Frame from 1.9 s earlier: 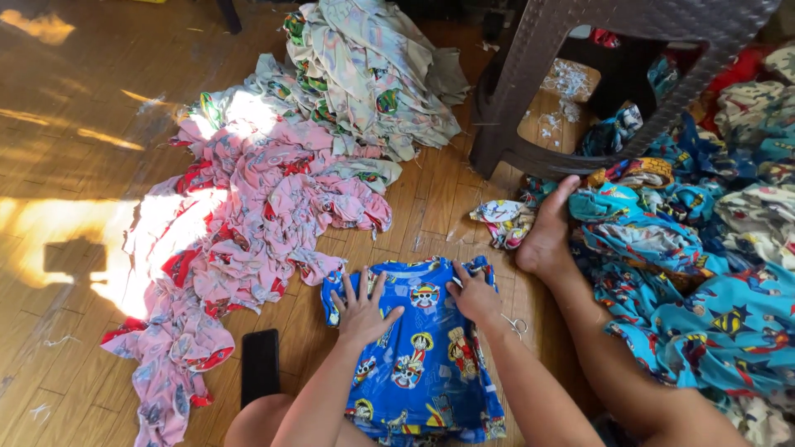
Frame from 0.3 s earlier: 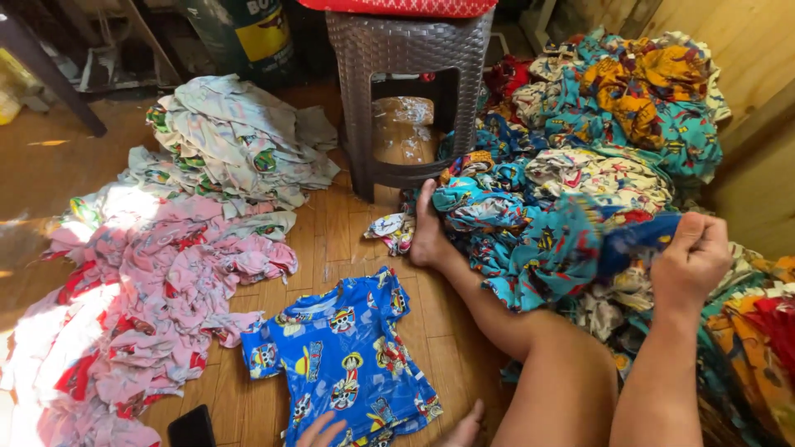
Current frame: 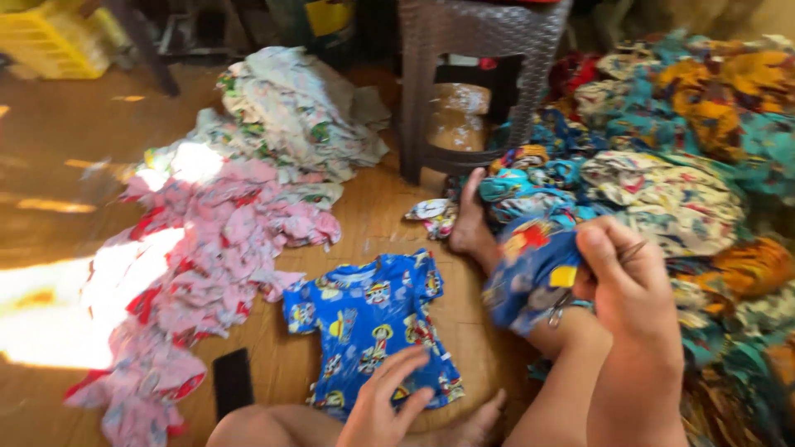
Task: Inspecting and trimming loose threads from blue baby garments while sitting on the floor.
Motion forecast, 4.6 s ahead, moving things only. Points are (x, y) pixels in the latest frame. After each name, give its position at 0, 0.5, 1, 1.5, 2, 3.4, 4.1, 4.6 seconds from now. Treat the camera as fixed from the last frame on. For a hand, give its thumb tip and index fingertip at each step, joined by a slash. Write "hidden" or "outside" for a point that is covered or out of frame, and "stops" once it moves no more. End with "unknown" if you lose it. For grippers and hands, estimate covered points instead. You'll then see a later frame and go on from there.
blue cartoon-print baby shirt: (534, 273) (353, 385) outside outside (373, 393) (408, 439) (415, 404) (386, 430)
small metal scissors: (562, 304) (414, 427) (415, 442) (412, 414) (439, 364) (464, 365) (460, 342) hidden
left hand: (426, 394)/(420, 360) (297, 404)/(288, 380) outside outside (338, 391)/(338, 388) outside/(397, 416) (395, 419)/(394, 412) (377, 413)/(375, 403)
right hand: (590, 235)/(578, 246) (397, 351)/(396, 363) (386, 399)/(370, 388) (384, 397)/(384, 399) (416, 376)/(414, 370) (434, 393)/(426, 381) (443, 351)/(432, 332) (423, 400)/(409, 399)

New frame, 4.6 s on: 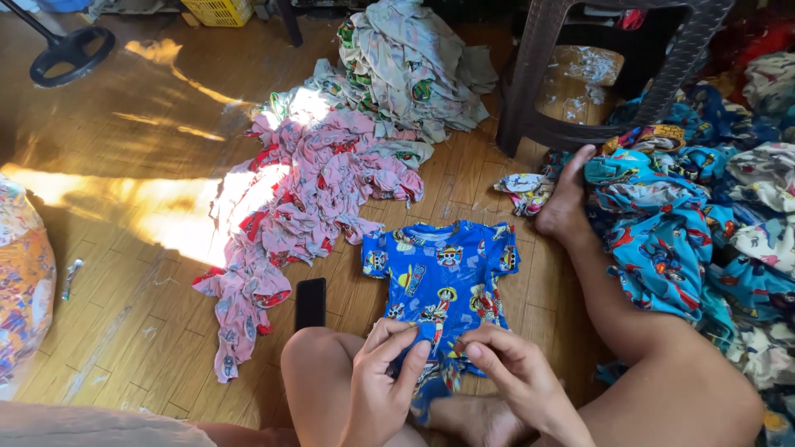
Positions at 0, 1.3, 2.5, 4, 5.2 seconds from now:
blue cartoon-print baby shirt: (431, 366) (452, 361) (363, 349) (457, 351) (384, 341)
left hand: (425, 348)/(426, 340) (464, 374)/(444, 349) (367, 328)/(363, 310) (427, 359)/(420, 341) (400, 342)/(387, 314)
right hand: (472, 352)/(459, 348) (474, 356)/(474, 342) (580, 168)/(594, 156) (506, 336)/(492, 331) (459, 321)/(449, 326)

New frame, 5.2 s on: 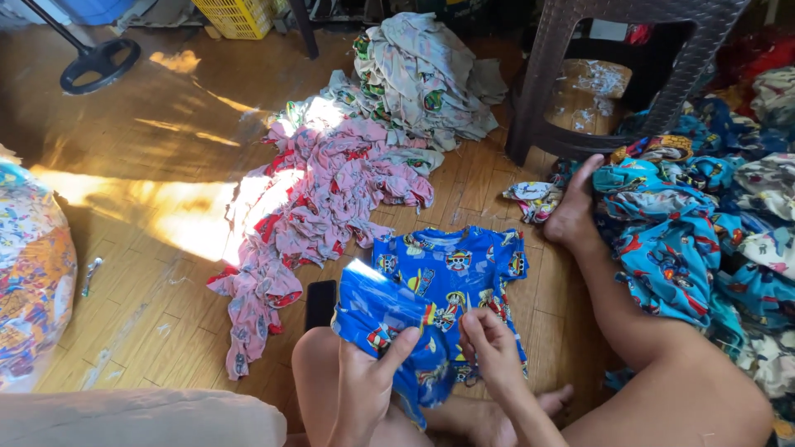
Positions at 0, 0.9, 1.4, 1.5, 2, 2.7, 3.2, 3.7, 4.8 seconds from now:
blue cartoon-print baby shirt: (395, 335) (363, 407) (350, 415) (350, 389) (449, 274) (443, 286) (448, 279) stops
small metal scissors: (470, 348) hidden hidden hidden (572, 181) (556, 246) (550, 271) hidden hidden
left hand: (413, 334)/(400, 307) (345, 359)/(332, 336) outside (300, 438)/(300, 432) (331, 235)/(328, 221) (401, 326)/(406, 313) (411, 246)/(409, 221) (397, 260)/(392, 256) (419, 310)/(418, 303)
right hand: (469, 319)/(459, 325) (413, 354)/(417, 346) (411, 413)/(405, 405) (437, 353)/(424, 341) (573, 201)/(568, 190) (502, 335)/(508, 320) (506, 249)/(505, 239) (635, 207)/(645, 213) (647, 171)/(650, 176)

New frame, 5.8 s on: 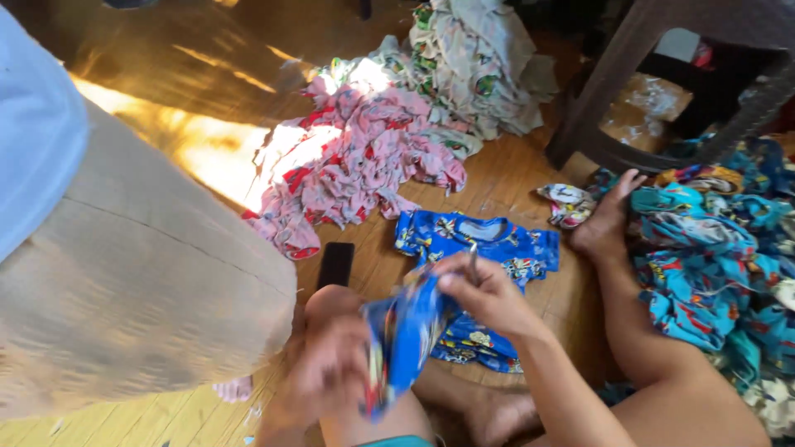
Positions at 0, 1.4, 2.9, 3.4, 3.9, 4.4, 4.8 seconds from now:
blue cartoon-print baby shirt: (404, 335) (446, 334) (439, 327) (438, 327) (438, 326) (443, 323) (449, 328)
small metal scissors: (473, 264) hidden (473, 323) (479, 324) (479, 323) (477, 326) (475, 329)
left hand: (359, 383)/(369, 334) (421, 326)/(429, 315) (464, 325)/(443, 294) (463, 323)/(438, 293) (463, 326)/(444, 299) (460, 346)/(454, 326) (433, 316)/(434, 309)
right hand: (449, 283)/(439, 271) (478, 314)/(475, 306) (482, 333)/(474, 330) (477, 338)/(474, 334) (477, 335)/(471, 334) (480, 347)/(486, 349) (494, 347)/(485, 328)

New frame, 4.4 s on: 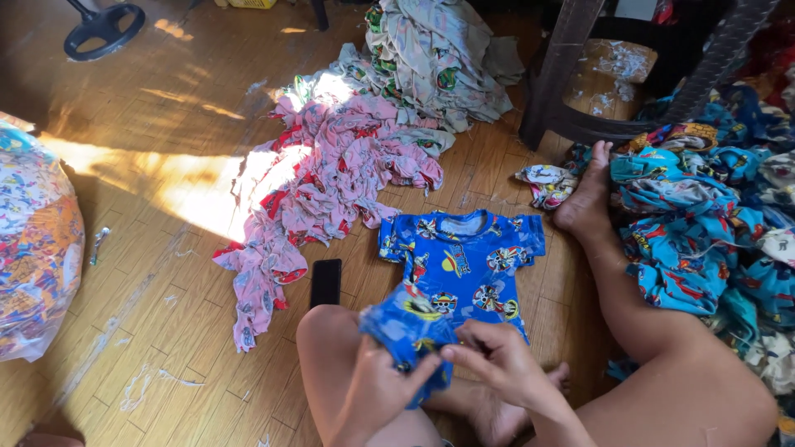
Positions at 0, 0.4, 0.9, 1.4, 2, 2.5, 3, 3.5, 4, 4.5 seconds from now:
blue cartoon-print baby shirt: (410, 338) (415, 342) (422, 325) (430, 336) (438, 354) (471, 364) (456, 348) (426, 353) (447, 374) (429, 332)
small metal scissors: (444, 336) (441, 339) (437, 344) (445, 344) hidden hidden hidden hidden (485, 317) (494, 357)
left hand: (428, 359)/(421, 340) (396, 334)/(398, 326) (424, 358)/(426, 343) (425, 359)/(431, 340) (434, 363)/(438, 351) (437, 395)/(423, 394) (423, 359)/(434, 346) (403, 333)/(406, 304) (407, 339)/(433, 327) (427, 335)/(431, 312)
right hand: (451, 356)/(458, 357) (462, 355)/(454, 336) (440, 353)/(437, 355) (442, 356)/(440, 356) (458, 351)/(454, 320) (509, 318)/(506, 288) (472, 370)/(465, 336) (458, 364)/(471, 362) (465, 324)/(461, 314) (469, 338)/(458, 325)

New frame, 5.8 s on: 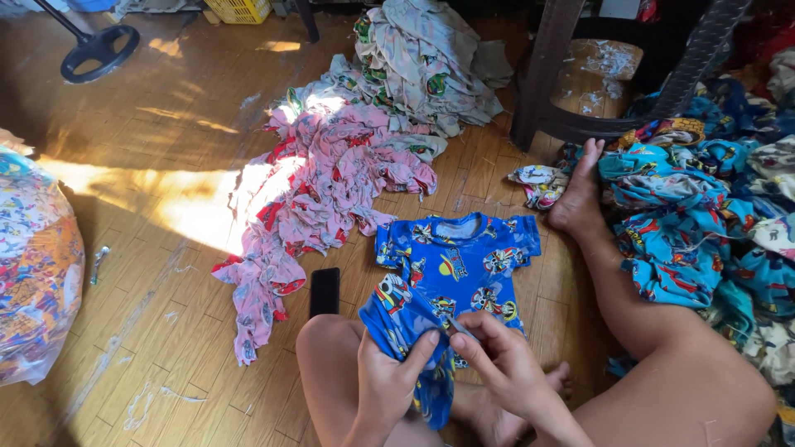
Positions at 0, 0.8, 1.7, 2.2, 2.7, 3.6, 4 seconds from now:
blue cartoon-print baby shirt: (412, 341) (369, 384) (345, 385) (314, 365) (352, 290) (427, 238) (445, 272)
small metal scissors: (463, 332) (506, 319) (479, 391) (401, 355) (524, 219) (553, 285) (559, 299)
left hand: (431, 339)/(415, 318) (312, 388)/(306, 361) (400, 350)/(397, 347) (236, 325)/(249, 308) (206, 310)/(195, 294) (335, 281)/(345, 273) (386, 273)/(394, 265)
right hand: (457, 344)/(451, 331) (482, 271)/(484, 271) (429, 357)/(426, 353) (394, 366)/(387, 365) (521, 238)/(511, 214) (539, 274)/(527, 267) (507, 268)/(505, 265)

